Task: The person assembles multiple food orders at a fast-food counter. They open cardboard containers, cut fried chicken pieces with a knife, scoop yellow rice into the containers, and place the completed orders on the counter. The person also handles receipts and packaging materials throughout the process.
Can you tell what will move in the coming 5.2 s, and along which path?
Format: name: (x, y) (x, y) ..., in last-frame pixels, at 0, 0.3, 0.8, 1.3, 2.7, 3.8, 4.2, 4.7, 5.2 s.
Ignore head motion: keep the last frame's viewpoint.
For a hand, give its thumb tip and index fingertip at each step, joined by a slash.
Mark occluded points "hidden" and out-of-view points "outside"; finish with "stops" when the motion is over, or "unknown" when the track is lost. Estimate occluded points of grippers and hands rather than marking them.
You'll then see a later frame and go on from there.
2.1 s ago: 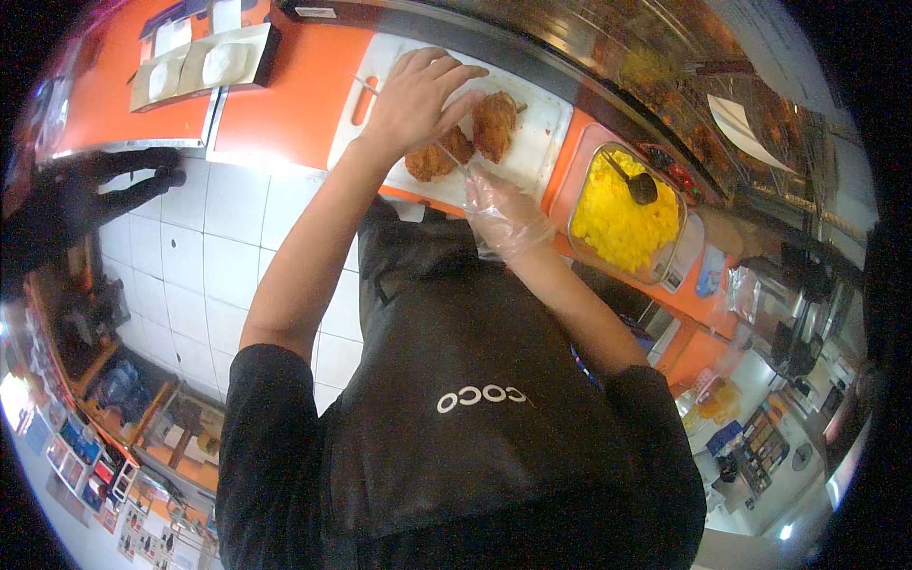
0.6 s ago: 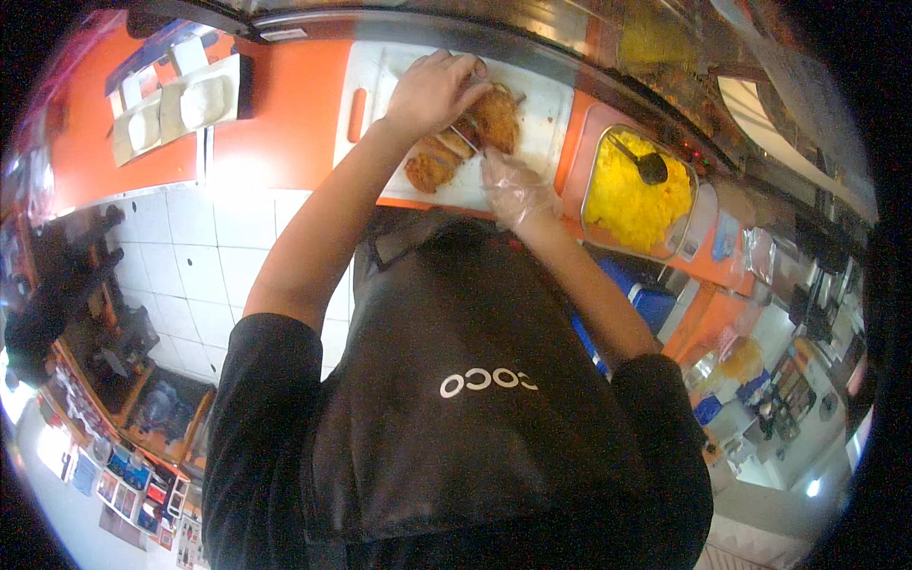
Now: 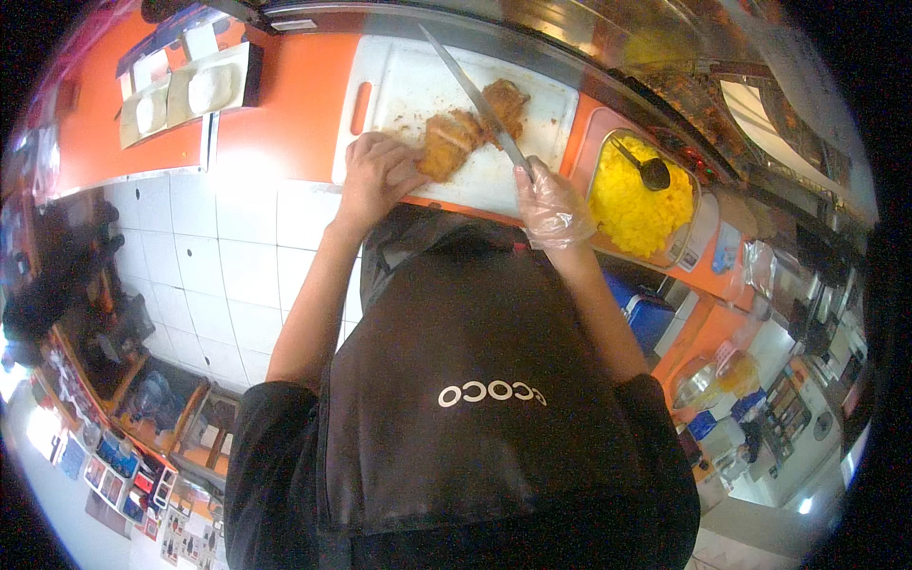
large white-handled knife: (482, 105) (450, 139) (442, 144) (434, 156) (483, 86) (483, 86) (483, 86) (464, 82) (452, 89)
fried chicken cutlet: (449, 142) (449, 142) (449, 142) (449, 142) (466, 140) (233, 77) stops
left hand: (423, 179)/(415, 153) (446, 112)/(437, 89) (460, 86)/(459, 53) (443, 97)/(440, 69) (231, 124)/(223, 110) (226, 92)/(217, 68) (223, 93)/(214, 70) (239, 115)/(222, 98) (429, 171)/(423, 143)
right hand: (513, 171)/(521, 167) (487, 184)/(495, 181) (466, 172)/(465, 157) (460, 187)/(467, 177) (447, 161)/(466, 111) (458, 114)/(465, 96) (242, 68)/(262, 58) (531, 118)/(544, 96) (499, 169)/(511, 126)

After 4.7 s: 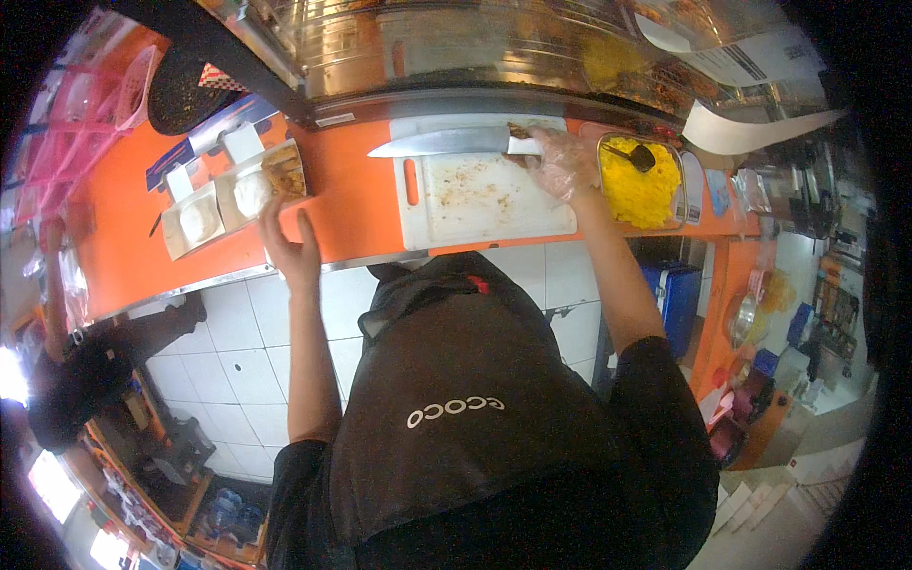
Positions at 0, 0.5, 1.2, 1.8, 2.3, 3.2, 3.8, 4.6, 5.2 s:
large white-handled knife: (467, 141) (466, 149) (480, 175) (476, 188) (488, 176) (494, 161) (484, 192) (475, 211) (461, 193)
left hand: (301, 209)/(280, 196) (478, 220)/(467, 199) (492, 167)/(483, 144) (487, 143)/(485, 124) (500, 142)/(496, 134) (509, 129)/(501, 123) (494, 158)/(485, 146) (479, 172)/(474, 153) (470, 161)/(465, 149)
right hand: (536, 153)/(539, 132) (533, 200)/(528, 164) (528, 205)/(531, 202) (517, 206)/(516, 203) (520, 199)/(522, 202) (526, 183)/(524, 181) (518, 214)/(520, 210) (509, 235)/(504, 220) (490, 218)/(484, 203)

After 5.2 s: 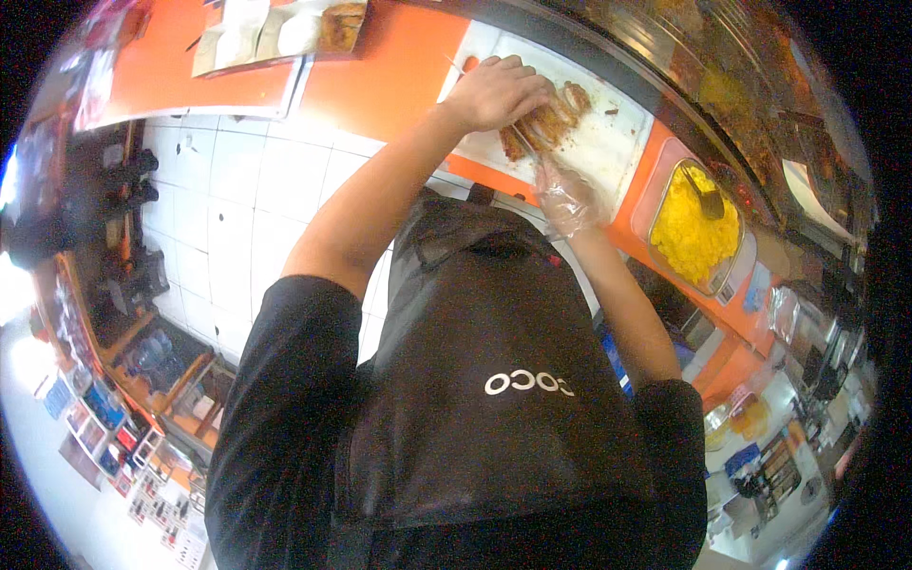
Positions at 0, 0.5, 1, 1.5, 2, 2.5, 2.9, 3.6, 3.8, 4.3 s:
large white-handled knife: (516, 131) (553, 79) (553, 68) stops
fried chicken cutlet: (546, 121) (546, 121) (540, 114) (557, 117) (585, 125) (480, 54) (236, 35) (255, 38) stops
cardboard meal box with blue lid: (227, 47) (227, 47) (227, 47) (227, 47) (227, 47) (236, 43) (247, 48) (250, 49) (246, 45) (226, 46)
left hand: (542, 102)/(543, 90) (458, 108)/(462, 87) (404, 162)/(403, 146) (354, 117)/(354, 102) (223, 70)/(227, 59) (241, 53)/(233, 39) (249, 59)/(238, 39) (247, 61)/(235, 40) (229, 57)/(219, 41) (421, 72)/(415, 49)
right hand: (532, 171)/(534, 155) (593, 119)/(599, 101) (508, 141)/(547, 82) (538, 133)/(560, 115) (600, 128)/(605, 121) (501, 66)/(517, 45) (242, 49)/(260, 26) (256, 54)/(256, 39) (285, 51)/(290, 39) (683, 187)/(702, 189)

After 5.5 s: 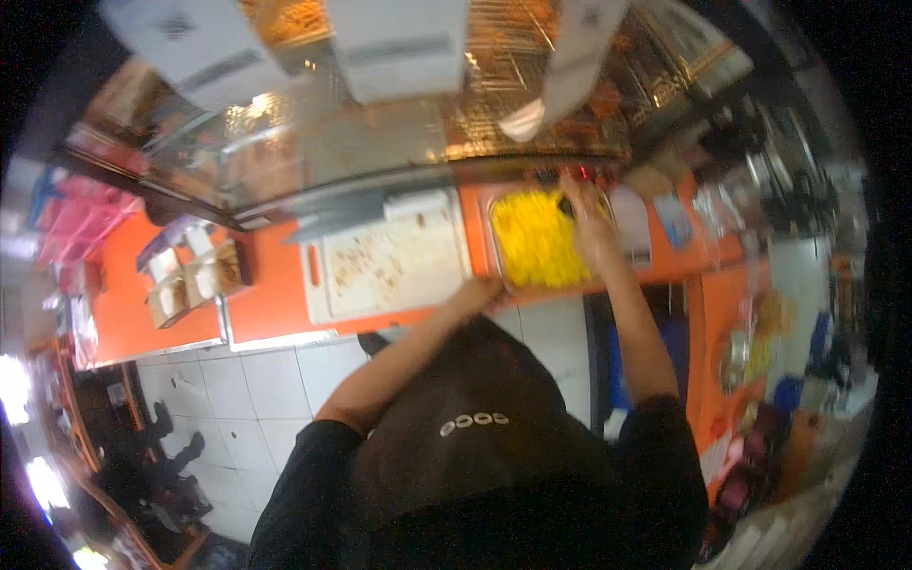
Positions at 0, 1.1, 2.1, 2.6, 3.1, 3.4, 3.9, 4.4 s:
black serving scoop: (569, 207) (533, 232) (532, 225) (558, 215) (202, 267) (144, 296) (146, 304) (168, 260)
left hand: (507, 277)/(509, 293) (501, 270)/(502, 293) (397, 280)/(412, 284) (354, 282)/(369, 280) (182, 308)/(163, 314) (190, 302)/(171, 309) (187, 306)/(167, 310) (230, 326)/(227, 320)
right hand: (582, 220)/(568, 185) (520, 246)/(527, 222) (520, 247)/(531, 216) (548, 224)/(553, 210) (215, 270)/(213, 251) (165, 295)/(151, 282) (168, 294)/(143, 284) (183, 269)/(186, 239)

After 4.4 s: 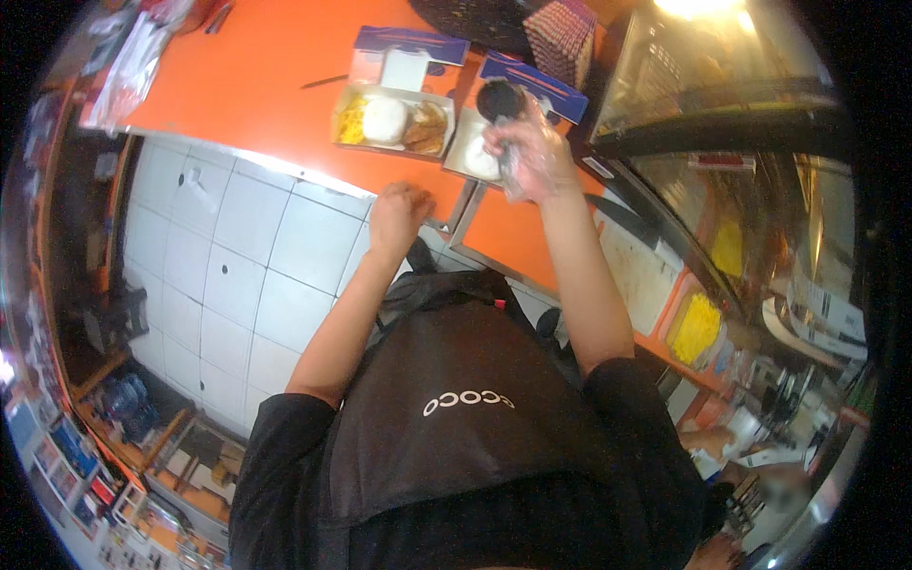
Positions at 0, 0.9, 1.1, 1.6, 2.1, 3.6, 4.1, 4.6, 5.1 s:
black serving scoop: (500, 107) (646, 354) (661, 367) (686, 332) (687, 336) (489, 120) (499, 122) (567, 162) (696, 327)
left hand: (429, 207)/(425, 198) (691, 303)/(695, 296) (686, 305)/(701, 299) (662, 331)/(658, 333) (661, 320)/(655, 314) (490, 183)/(478, 160) (481, 189)/(474, 166) (460, 181)/(456, 156) (427, 209)/(430, 189)
right hand: (498, 132)/(501, 92) (627, 353)/(639, 340) (647, 364)/(658, 358) (668, 328)/(687, 322) (676, 331)/(681, 325) (479, 130)/(493, 98) (492, 131)/(504, 106) (567, 161)/(564, 151) (692, 323)/(695, 327)

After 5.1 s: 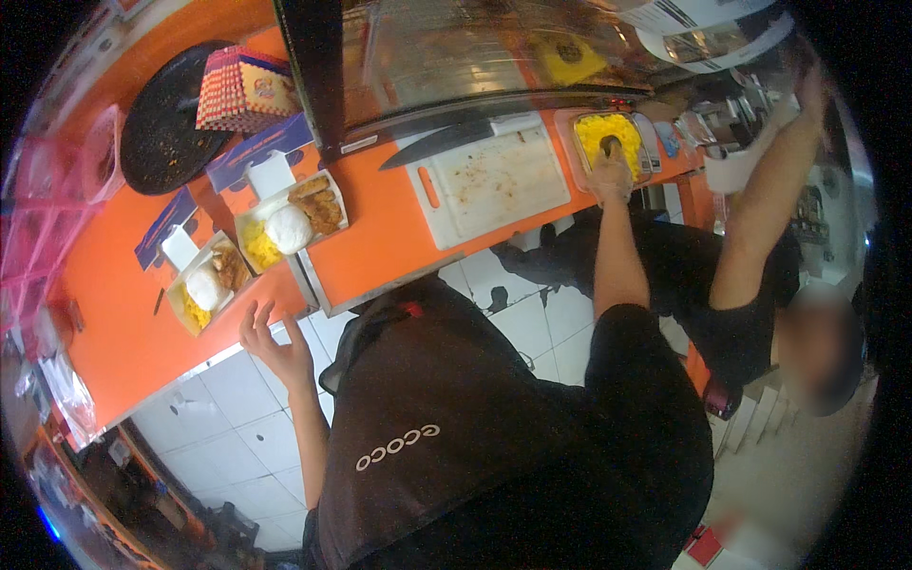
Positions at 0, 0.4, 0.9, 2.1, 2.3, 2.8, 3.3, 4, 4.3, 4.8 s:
cardboard meal box with blue lid: (292, 222) (292, 222) (292, 222) (292, 222) (292, 222) (292, 222) (292, 222) (320, 215) (302, 229) (258, 253)
cardboard meal box with blue lid: (208, 285) (208, 285) (208, 285) (208, 285) (208, 285) (208, 285) (208, 285) (219, 280) (212, 289) (186, 302)
printed paper receipt: outside outside outside outside outside outside (164, 248) (159, 277) stops
left hand: (285, 314)/(270, 303) (281, 321)/(266, 312) (257, 364)/(244, 359) (375, 199)/(372, 180) (573, 51)/(583, 16) (440, 29)/outside (161, 246)/(134, 232) (202, 313)/(193, 306) (189, 321)/(184, 313) (154, 335)/(151, 327)
right hand: (603, 148)/(611, 146) (365, 193)/(361, 186) (271, 210)/(273, 204) (443, 185)/(432, 178) (481, 180)/(474, 178) (492, 185)/(484, 178) (345, 225)/(338, 221) (358, 194)/(368, 188) (340, 207)/(349, 201) (294, 231)/(301, 222)

